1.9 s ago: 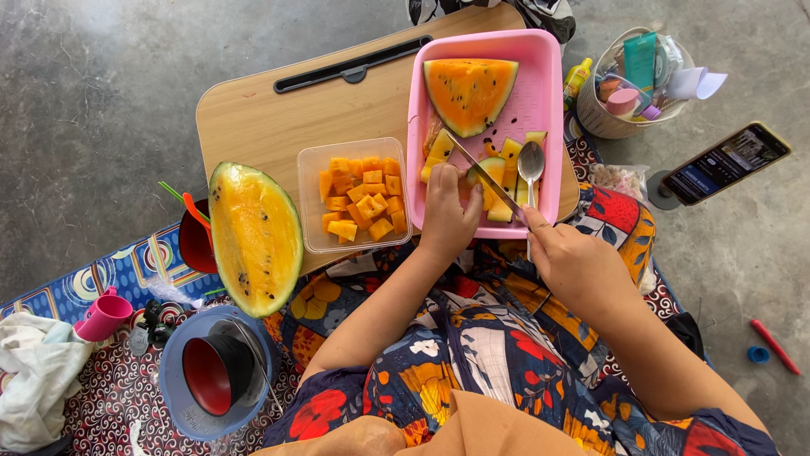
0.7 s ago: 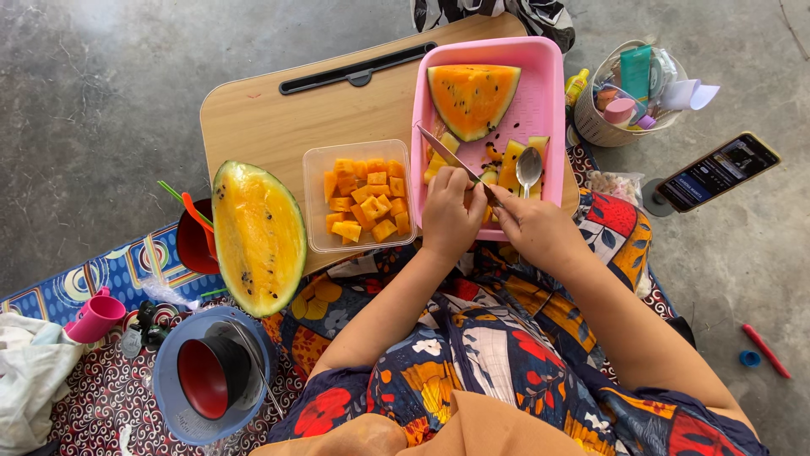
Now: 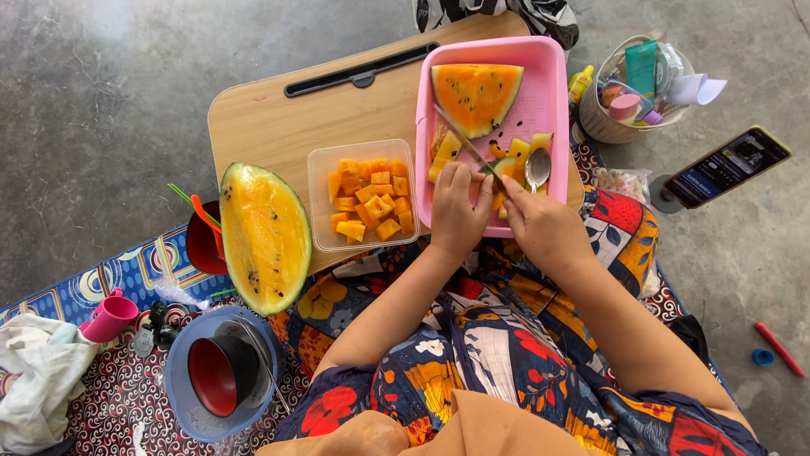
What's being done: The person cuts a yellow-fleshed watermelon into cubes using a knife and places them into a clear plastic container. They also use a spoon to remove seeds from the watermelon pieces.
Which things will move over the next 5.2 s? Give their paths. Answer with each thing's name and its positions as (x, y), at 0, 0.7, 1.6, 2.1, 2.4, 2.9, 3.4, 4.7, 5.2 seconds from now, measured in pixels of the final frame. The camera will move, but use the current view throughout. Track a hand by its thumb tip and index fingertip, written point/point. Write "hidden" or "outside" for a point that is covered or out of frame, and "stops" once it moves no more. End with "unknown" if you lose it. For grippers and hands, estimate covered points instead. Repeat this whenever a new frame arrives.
white-handled kitchen knife: (482, 160) (499, 185) (505, 168) (502, 163) (500, 159) (512, 182) (409, 223) hidden (460, 179)
small piece of yellow watermelon flesh: (486, 181) (481, 181) (483, 179) (479, 173) (447, 157) (435, 157) (370, 177) (342, 183) (342, 183)
pale yellow watermelon rind strip: hidden hidden hidden hidden hidden hidden (360, 181) (335, 207) (449, 196)
left hand: (490, 179)/(478, 179) (486, 182)/(473, 176) (477, 185)/(478, 162) (460, 192)/(475, 180) (434, 171)/(425, 158) (415, 169)/(413, 157) (363, 199)/(346, 190) (328, 219)/(310, 213) (445, 196)/(436, 180)
right hand: (509, 207)/(506, 179) (531, 238)/(526, 199) (524, 198)/(523, 173) (526, 198)/(524, 172) (526, 201)/(524, 171) (524, 211)/(524, 185) (463, 260)/(446, 235) (449, 239)/(440, 217) (484, 223)/(494, 208)

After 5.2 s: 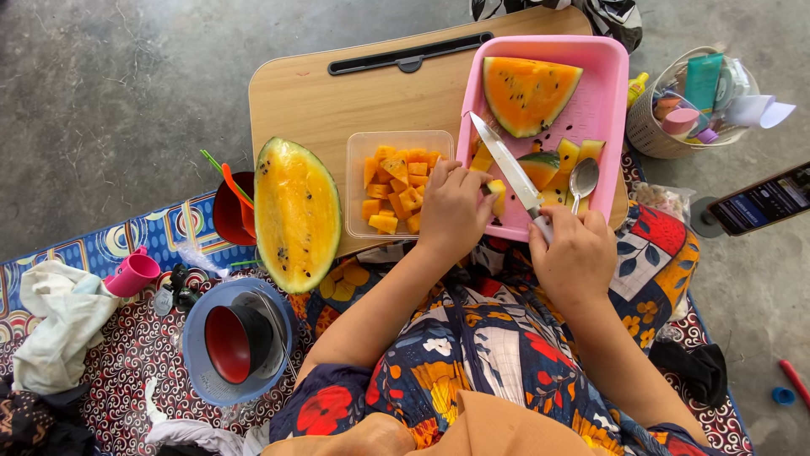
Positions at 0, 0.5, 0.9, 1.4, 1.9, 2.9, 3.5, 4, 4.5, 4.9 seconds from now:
metal spoon: (577, 200) (577, 200) (579, 210) (590, 210) (602, 193) (563, 217) (600, 189) (612, 204) (610, 216) (587, 221)
small piece of yellow watermelon flesh: (395, 167) (395, 167) (400, 170) (402, 169) (451, 163) (510, 175) (513, 182) (518, 183) stops
left hand: (496, 194)/(489, 177) (414, 174)/(398, 146) (422, 192)/(400, 161) (408, 196)/(413, 165) (456, 174)/(455, 150) (511, 190)/(514, 160) (514, 205)/(515, 168) (505, 192)/(511, 156) (510, 189)/(524, 171) (515, 189)/(522, 169)
right hand: (531, 227)/(544, 213) (581, 211)/(593, 210) (568, 223)/(588, 213) (585, 229)/(588, 213) (589, 200)/(596, 187) (551, 212)/(553, 208) (608, 183)/(609, 173) (615, 203)/(623, 190) (616, 219)/(640, 214) (584, 223)/(603, 224)

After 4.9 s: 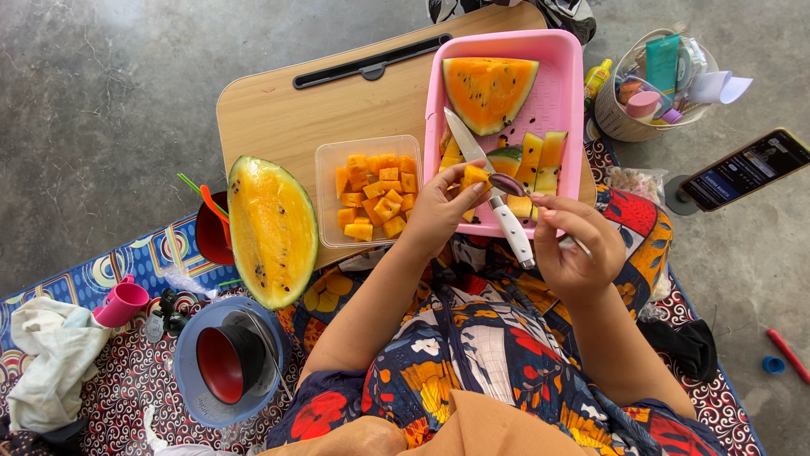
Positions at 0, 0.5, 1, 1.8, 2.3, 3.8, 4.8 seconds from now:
metal spoon: (542, 209) (533, 212) (517, 216) (530, 214) (571, 187) (580, 198) (575, 195)
left hand: (478, 184)/(483, 163) (481, 187)/(482, 166) (480, 188)/(484, 168) (483, 190)/(487, 168) (479, 187)/(486, 170) (488, 204)/(495, 170) (488, 193)/(486, 162)
right hand: (540, 211)/(556, 210) (531, 214)/(545, 214) (517, 223)/(526, 223) (534, 220)/(545, 219) (585, 178)/(596, 172) (585, 193)/(595, 185) (579, 189)/(590, 183)

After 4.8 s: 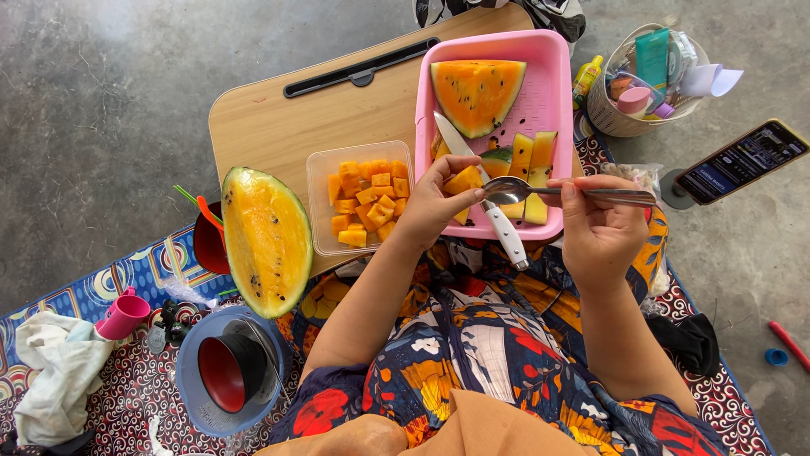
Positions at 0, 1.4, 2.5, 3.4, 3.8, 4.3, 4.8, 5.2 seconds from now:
white-handled kitchen knife: (480, 184) (480, 184) (480, 184) (479, 185) (495, 174) (518, 198) (505, 203) (511, 207)
metal spoon: (567, 193) (505, 194) stops
small piece of yellow watermelon flesh: (463, 181) (463, 181) (447, 174) (454, 169) (442, 174) (450, 165) (427, 152) (433, 154)
left hand: (481, 192)/(479, 161) (474, 184)/(477, 162) (429, 161)/(457, 154) (465, 186)/(453, 148) (462, 184)/(455, 164) (447, 175)/(446, 145) (426, 163)/(416, 136) (433, 165)/(422, 138)
right hand: (570, 186)/(582, 180) (605, 221)/(607, 214) (592, 219)/(594, 215) (484, 235)/(497, 212) (518, 217)/(523, 193) (524, 212)/(525, 189) (535, 240)/(535, 224) (542, 247)/(543, 228)

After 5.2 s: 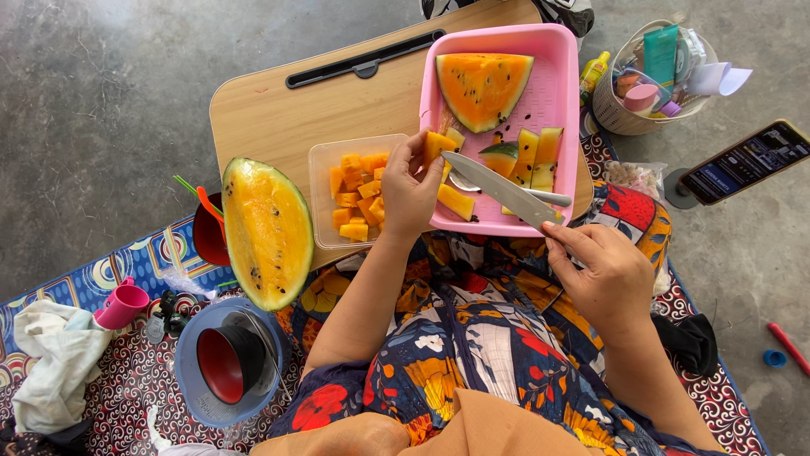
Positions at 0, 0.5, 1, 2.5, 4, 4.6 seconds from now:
white-handled kitchen knife: (519, 203) (507, 208) (522, 210) (526, 213) (538, 214) (544, 217)
small piece of yellow watermelon flesh: (439, 147) (443, 144) (446, 145) (463, 147) (453, 149) (455, 150)
left hand: (439, 159)/(429, 131) (444, 160)/(431, 133) (448, 155)/(434, 129) (463, 159)/(453, 131) (456, 162)/(456, 132) (461, 159)/(456, 137)
right hand: (549, 244)/(549, 224) (532, 249)/(533, 234) (545, 253)/(543, 235) (550, 258)/(551, 243) (559, 260)/(561, 243) (565, 259)/(568, 243)

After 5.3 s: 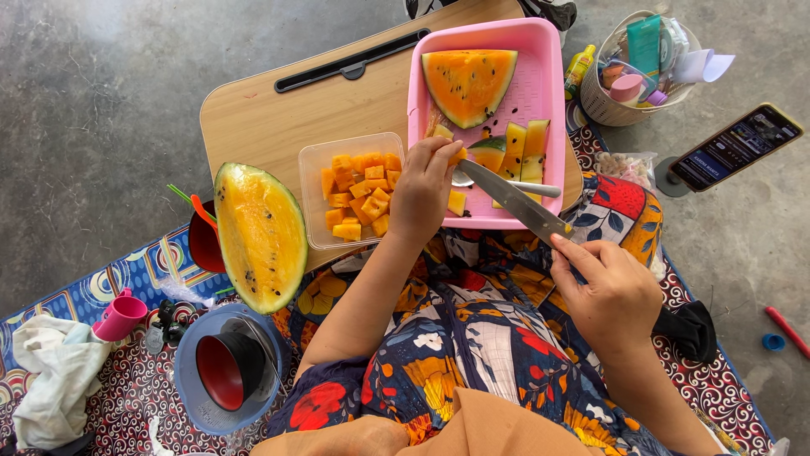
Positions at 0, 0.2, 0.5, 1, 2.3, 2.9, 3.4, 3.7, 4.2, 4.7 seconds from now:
white-handled kitchen knife: (534, 215) (534, 216) (525, 214) (519, 213) (541, 202) (393, 204) (358, 211) (366, 208) (397, 192) (489, 214)
small piece of yellow watermelon flesh: (452, 155) (450, 152) (440, 153) (445, 154) (454, 152) (372, 184) (356, 196) (350, 197) (352, 186) (396, 158)
left hand: (455, 165)/(458, 142) (453, 164)/(450, 139) (450, 162)/(443, 137) (453, 162)/(445, 141) (449, 154)/(447, 137) (370, 196)/(366, 169) (352, 208)/(342, 178) (343, 210)/(339, 179) (345, 189)/(345, 177) (392, 159)/(390, 153)
right hand: (556, 254)/(557, 239) (553, 256)/(554, 239) (548, 257)/(549, 240) (546, 258)/(547, 241) (570, 251)/(571, 236) (449, 245)/(441, 223) (404, 245)/(392, 224) (408, 232)/(401, 217) (439, 224)/(433, 208) (521, 254)/(523, 232)

